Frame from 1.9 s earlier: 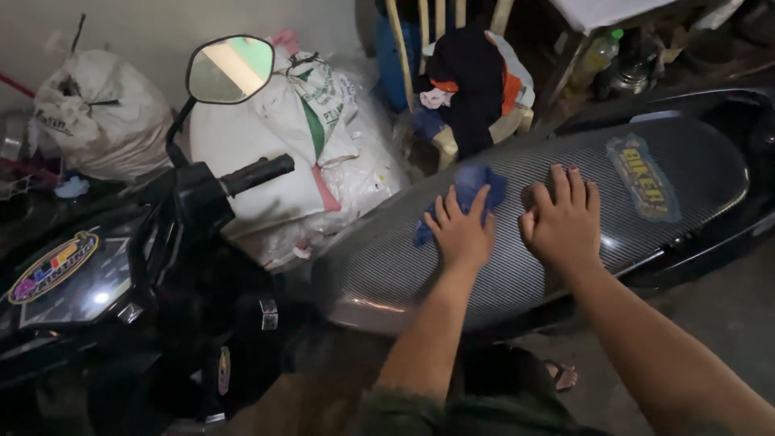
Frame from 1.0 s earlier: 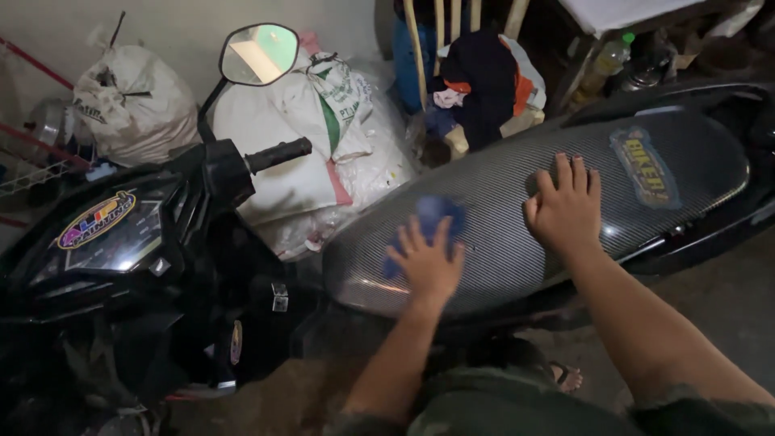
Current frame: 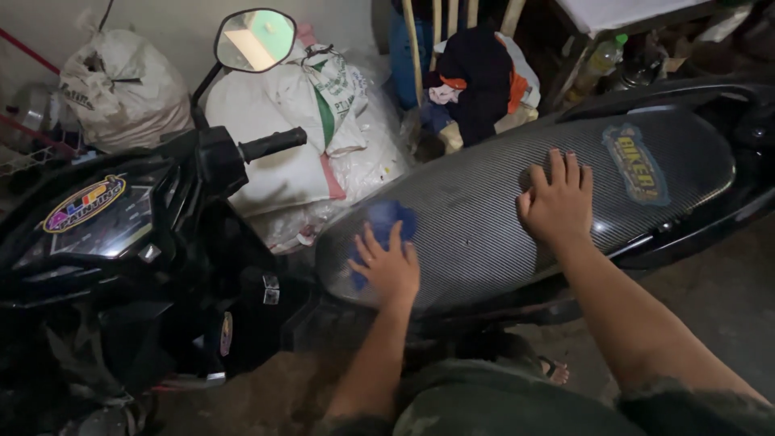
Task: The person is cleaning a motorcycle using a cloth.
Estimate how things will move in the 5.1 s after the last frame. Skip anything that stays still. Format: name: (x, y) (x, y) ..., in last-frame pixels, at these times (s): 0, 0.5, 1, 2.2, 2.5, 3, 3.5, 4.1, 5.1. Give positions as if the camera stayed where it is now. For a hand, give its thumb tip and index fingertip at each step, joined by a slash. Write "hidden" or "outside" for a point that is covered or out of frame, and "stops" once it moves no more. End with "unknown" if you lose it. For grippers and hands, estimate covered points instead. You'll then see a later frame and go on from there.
blue cloth: (384, 234) (462, 212) (471, 221) (494, 220) (448, 252) (532, 202) (483, 227) (557, 212) (501, 215)
left hand: (407, 242)/(392, 220) (480, 228)/(455, 193) (402, 252)/(382, 224) (419, 303)/(385, 229) stops
right hand: (529, 192)/(536, 167) (530, 190)/(537, 167) (516, 194)/(524, 170) (467, 264)/(473, 229) (455, 294)/(435, 276) (515, 237)/(510, 211) (476, 283)/(460, 259) (535, 252)/(535, 226) (491, 252)/(481, 228)

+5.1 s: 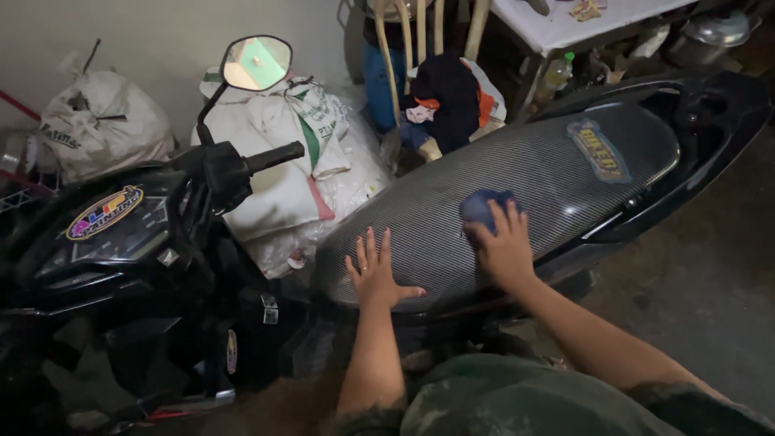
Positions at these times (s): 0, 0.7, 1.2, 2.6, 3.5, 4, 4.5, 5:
blue cloth: (487, 210) (511, 188) (494, 192) (497, 179) (531, 172) (461, 216) (516, 196) (474, 228)
left hand: (423, 297)/(385, 229) (418, 282)/(373, 231) (417, 271)/(373, 231) stops
right hand: (482, 243)/(471, 221) (497, 218)/(488, 199) (485, 225)/(475, 204) (497, 214)/(485, 180) (522, 211)/(516, 175) (460, 246)/(456, 211) (511, 223)/(511, 186) (474, 255)/(467, 222)

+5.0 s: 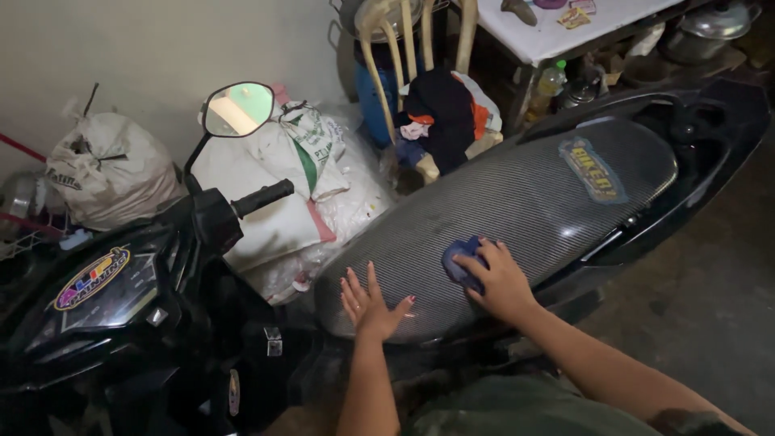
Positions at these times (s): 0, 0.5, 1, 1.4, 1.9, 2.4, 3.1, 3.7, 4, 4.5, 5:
blue cloth: (465, 260) (501, 228) (453, 276) (487, 241) (495, 236) (479, 249) (450, 242) (537, 187) (566, 176) (491, 229) (456, 274)
left hand: (414, 301)/(367, 263) (415, 301)/(366, 264) (414, 301)/(366, 263) (414, 303)/(367, 265) (415, 301)/(366, 263) (415, 301)/(367, 263) (417, 303)/(369, 264) (425, 319)/(370, 263) stops
right hand: (468, 288)/(457, 255) (497, 254)/(492, 224) (465, 302)/(450, 276) (490, 270)/(478, 249) (494, 260)/(488, 237) (484, 273)/(474, 250) (452, 272)/(447, 238) (532, 212)/(517, 187) (559, 194)/(560, 163) (494, 254)/(478, 227) (463, 305)/(445, 280)

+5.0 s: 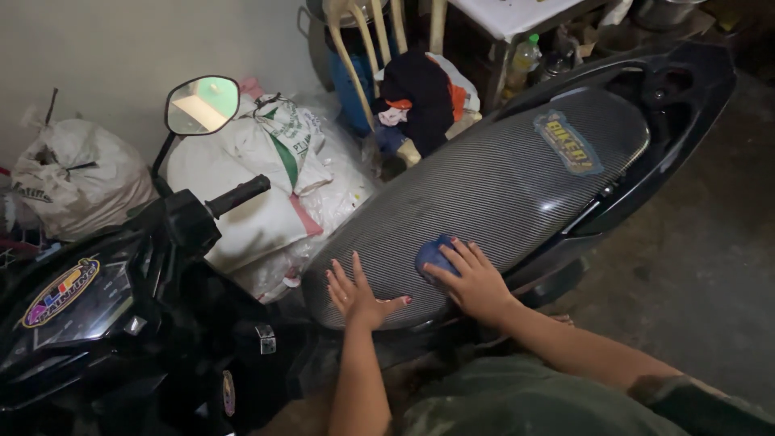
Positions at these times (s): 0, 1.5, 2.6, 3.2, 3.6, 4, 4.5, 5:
blue cloth: (437, 257) (430, 267) (426, 267) (427, 269) (426, 268) (417, 261) (420, 204) (519, 132)
left hand: (410, 303)/(350, 253) (409, 302)/(350, 252) (409, 305)/(350, 254) (408, 304)/(349, 254) (408, 305)/(348, 255) (406, 304)/(346, 256) (399, 297)/(346, 255) (364, 246)/(319, 251)
right hand: (446, 286)/(427, 263) (446, 296)/(421, 274) (444, 294)/(419, 271) (439, 292)/(416, 272) (439, 295)/(416, 273) (427, 283)/(408, 263) (428, 228)/(410, 205) (513, 150)/(515, 119)

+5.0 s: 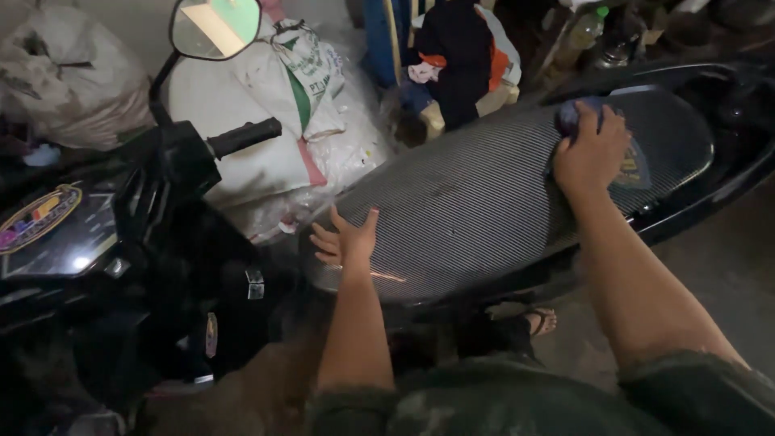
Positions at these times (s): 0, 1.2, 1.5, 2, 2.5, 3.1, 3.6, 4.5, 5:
blue cloth: (582, 119) (399, 169) (539, 110) (693, 115) (619, 142) (594, 150) (531, 154) (440, 205) (420, 217)
left hand: (378, 210)/(330, 205) (383, 216)/(329, 201) (384, 211)/(333, 202) (391, 211)/(335, 198) (394, 208)/(338, 196) (394, 208)/(338, 198) (393, 211)/(337, 199) stops
right hand: (568, 138)/(582, 102) (407, 195)/(392, 171) (533, 140)/(533, 110) (660, 146)/(691, 111) (598, 166)/(617, 135) (575, 176)/(590, 141) (515, 184)/(516, 153) (446, 231)/(432, 202) (431, 250)/(410, 222)

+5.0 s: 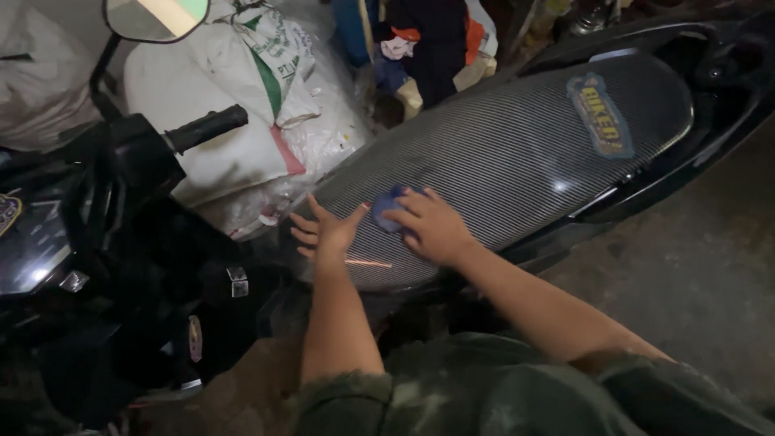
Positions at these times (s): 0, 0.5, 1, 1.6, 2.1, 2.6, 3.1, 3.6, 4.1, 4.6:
blue cloth: (394, 208) (501, 158) (436, 181) (436, 186) (532, 128) (493, 146) (472, 158) (433, 179) (413, 194) (458, 174)
right hand: (407, 240)/(384, 214) (493, 189)/(491, 154) (442, 206)/(433, 179) (442, 220)/(427, 191) (520, 159)/(526, 124) (488, 173)/(481, 145) (474, 186)/(462, 158) (443, 206)/(427, 178) (420, 224)/(402, 194) (458, 203)/(453, 172)

